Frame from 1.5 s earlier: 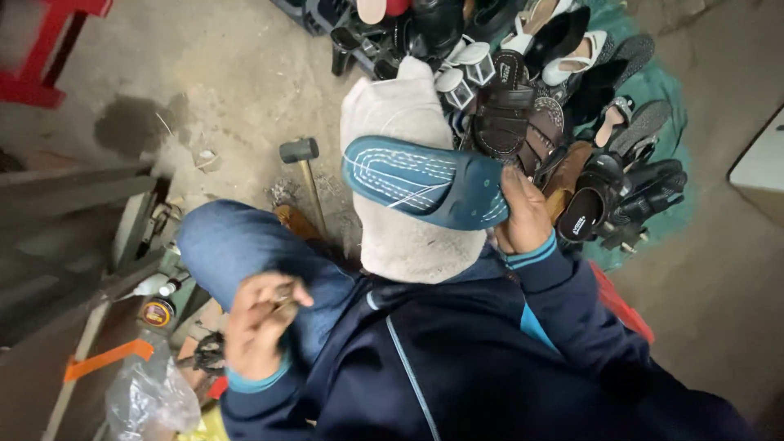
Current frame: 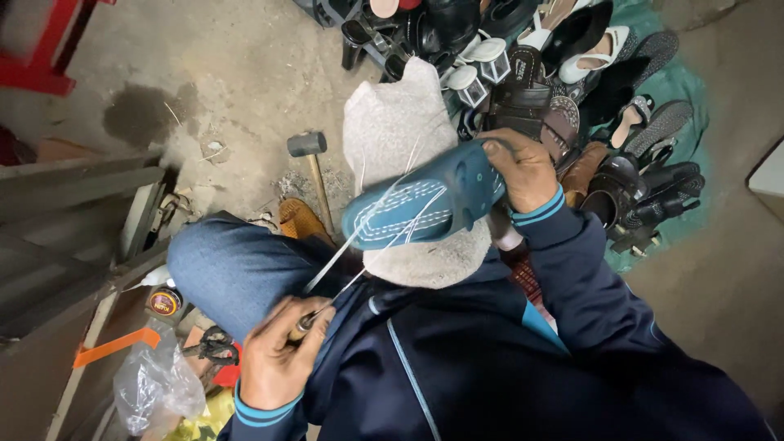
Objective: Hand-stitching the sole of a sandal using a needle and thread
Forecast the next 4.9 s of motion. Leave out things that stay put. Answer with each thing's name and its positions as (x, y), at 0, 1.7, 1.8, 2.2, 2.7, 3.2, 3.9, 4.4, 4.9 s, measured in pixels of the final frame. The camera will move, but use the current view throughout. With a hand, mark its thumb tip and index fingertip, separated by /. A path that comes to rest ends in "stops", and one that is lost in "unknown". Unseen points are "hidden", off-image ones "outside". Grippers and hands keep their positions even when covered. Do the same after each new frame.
blue sandal with white stitching: (426, 198) (733, 92) (656, 111) (501, 174) (371, 229) (300, 232) (335, 224) (474, 181) (464, 183)
stitching awl: (314, 316) hidden (47, 321) (162, 276) (290, 225) (212, 242) (256, 240) (299, 258) (422, 248)
white thread: (347, 251) hidden (363, 186) (495, 207) (442, 213) (423, 178) (443, 189) (420, 234) (456, 219)
right hand: (489, 143)/(476, 140) outside outside/(757, 99) (619, 142)/(588, 140) (455, 234)/(447, 185) (552, 162)/(550, 179) (554, 176)/(567, 153) (528, 171)/(562, 143) (509, 166)/(528, 142)

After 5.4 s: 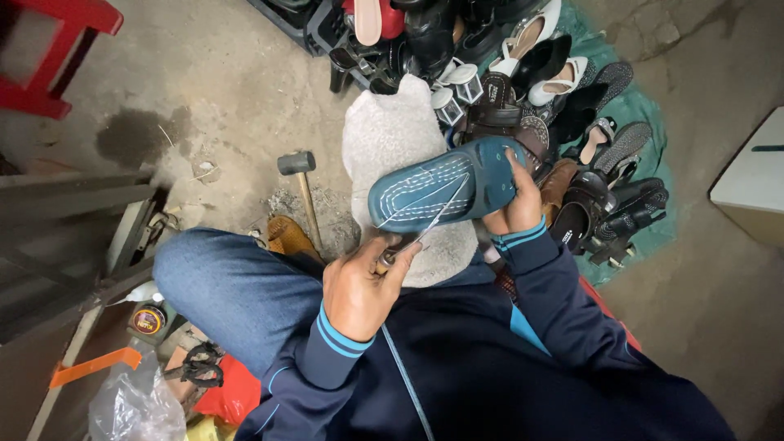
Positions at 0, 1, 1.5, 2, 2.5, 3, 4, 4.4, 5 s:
blue sandal with white stitching: (448, 187) (338, 247) (288, 256) (321, 257) (239, 257) (318, 258) (424, 196) (434, 192) (426, 189)
stitching awl: (387, 257) (275, 247) (227, 268) (254, 266) (181, 277) (244, 267) (310, 256) (386, 233) (421, 197)
white thread: (439, 214) (410, 216) (421, 210) (384, 212) (413, 211) (402, 228) (392, 227) (418, 213) (454, 184)
left hand: (412, 248)/(399, 243) (295, 237)/(310, 249) (245, 251)/(259, 274) (276, 250)/(288, 261) (192, 259)/(218, 276) (269, 255)/(285, 261) (348, 226)/(347, 210) (396, 224)/(403, 209) (422, 194)/(421, 200)
right hand: (503, 153)/(484, 144) (440, 231)/(457, 253) (593, 166)/(612, 164) (410, 229)/(407, 237) (671, 152)/(689, 145) (362, 259)/(365, 258) (487, 173)/(482, 207) (479, 166)/(485, 196) (479, 167)/(482, 192)

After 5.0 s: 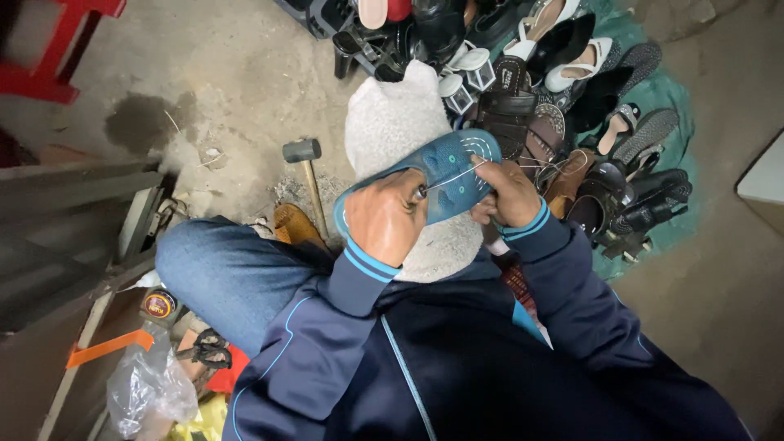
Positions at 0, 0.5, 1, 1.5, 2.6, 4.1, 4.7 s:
blue sandal with white stitching: (429, 181) (431, 188) (440, 179) (437, 179) (438, 192) (444, 190) (446, 188)
stitching awl: (419, 192) (368, 220) (413, 219) (396, 235) hidden (369, 215) (377, 208)
white thread: (456, 178) (427, 215) (443, 197) (422, 208) hidden (399, 194) (415, 190)
left hand: (420, 190)/(419, 196) (403, 224)/(379, 198) (420, 221)/(413, 216) (412, 234)/(420, 237) unknown
right hand: (485, 159)/(487, 185) (487, 141)/(486, 165) (482, 135)/(481, 165) (476, 140)/(475, 170) (483, 149)/(475, 123) (462, 114)/(469, 142) (463, 109)/(492, 147)

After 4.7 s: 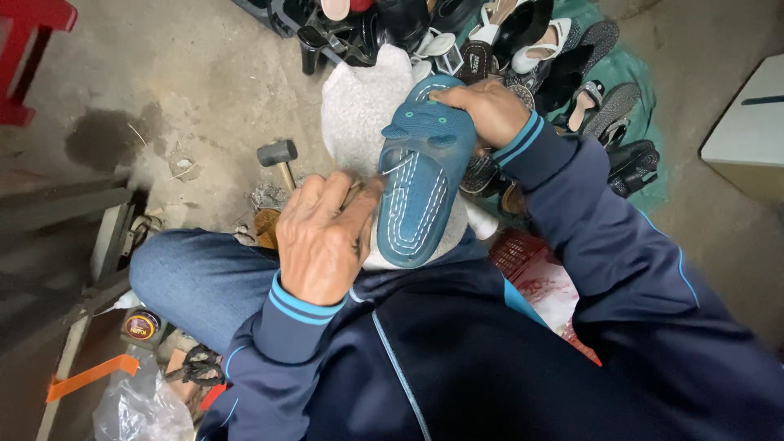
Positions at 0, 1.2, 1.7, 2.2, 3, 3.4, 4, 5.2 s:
stitching awl: (355, 190) (372, 198) (362, 198) (360, 193) (359, 190) (364, 192) (359, 196) (370, 190)
left hand: (374, 196)/(379, 182) (390, 214)/(393, 184) (376, 209)/(384, 196) (371, 202)/(380, 189) (372, 197)/(382, 181) (381, 203)/(385, 185) (376, 205)/(380, 187) (380, 198)/(388, 182)
right hand: (433, 91)/(464, 125) (430, 92)/(463, 141) (429, 91)/(460, 135) (433, 96)/(454, 127) (433, 93)/(463, 128) (434, 94)/(469, 126) (436, 94)/(462, 129) (452, 115)/(438, 92)

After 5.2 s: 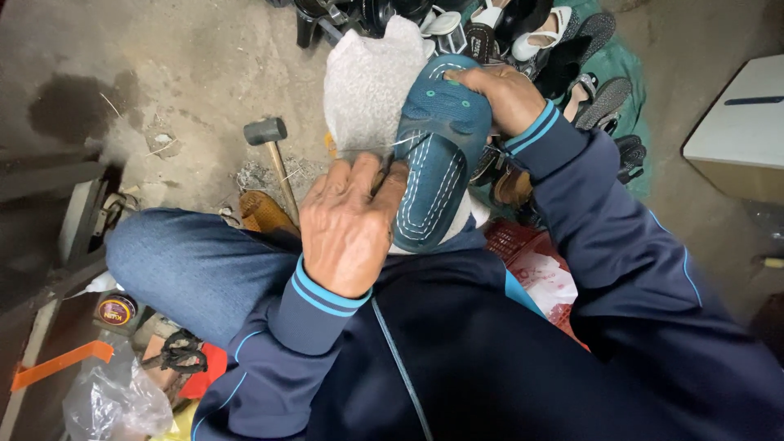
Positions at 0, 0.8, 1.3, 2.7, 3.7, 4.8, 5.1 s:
stitching awl: (381, 172) (383, 171) (380, 166) (402, 169) (369, 196) (388, 161) (371, 180)
left hand: (392, 180)/(401, 164) (388, 173)/(400, 162) (397, 175)/(401, 161) (393, 188)/(399, 171) (386, 209)/(391, 195) (373, 189)/(378, 161) (386, 189)/(392, 159)
right hand: (457, 99)/(444, 74) (460, 88)/(444, 74) (458, 95)/(443, 71) (446, 70)/(473, 118) (446, 88)/(442, 95) (442, 73)/(479, 106) (442, 77)/(466, 106)

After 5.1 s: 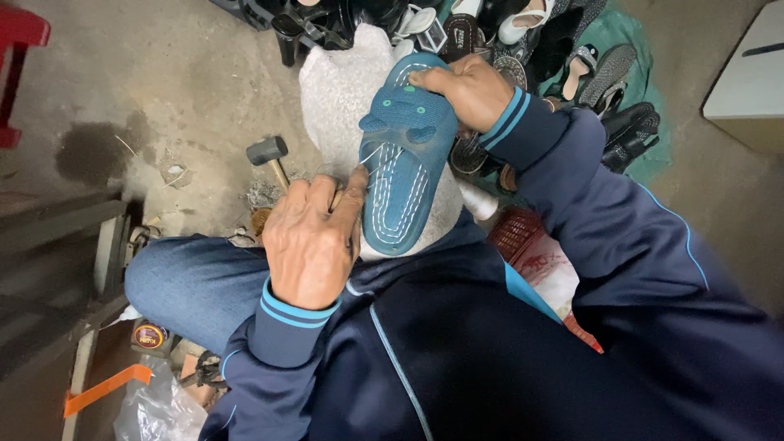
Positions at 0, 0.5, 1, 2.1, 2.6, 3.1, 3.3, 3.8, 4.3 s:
blue sandal with white stitching: (405, 152) (409, 153) (393, 156) (348, 200) (360, 195) (347, 187) (348, 185) (347, 185) (359, 181)
stitching awl: (343, 190) hidden hidden (169, 375) (290, 229) (287, 267) (252, 252) (106, 364) (316, 231)
white thread: (371, 154) (375, 159) (214, 288) (251, 278) (228, 270) (249, 257) (244, 259) (234, 265) (273, 245)
left hand: (359, 196)/(361, 167) (362, 206)/(374, 199) (55, 410)/(44, 402) (188, 330)/(180, 323) (296, 235)/(299, 225) (313, 245)/(316, 245) (279, 226)/(305, 234) (118, 333)/(107, 321) (342, 208)/(343, 216)
right hand: (413, 77)/(441, 102) (417, 81)/(441, 103) (421, 85)/(460, 117) (381, 167)/(414, 171) (389, 155)/(402, 167) (361, 151)/(374, 158) (356, 155)/(376, 172) (364, 152)/(396, 173) (417, 168)/(427, 175)

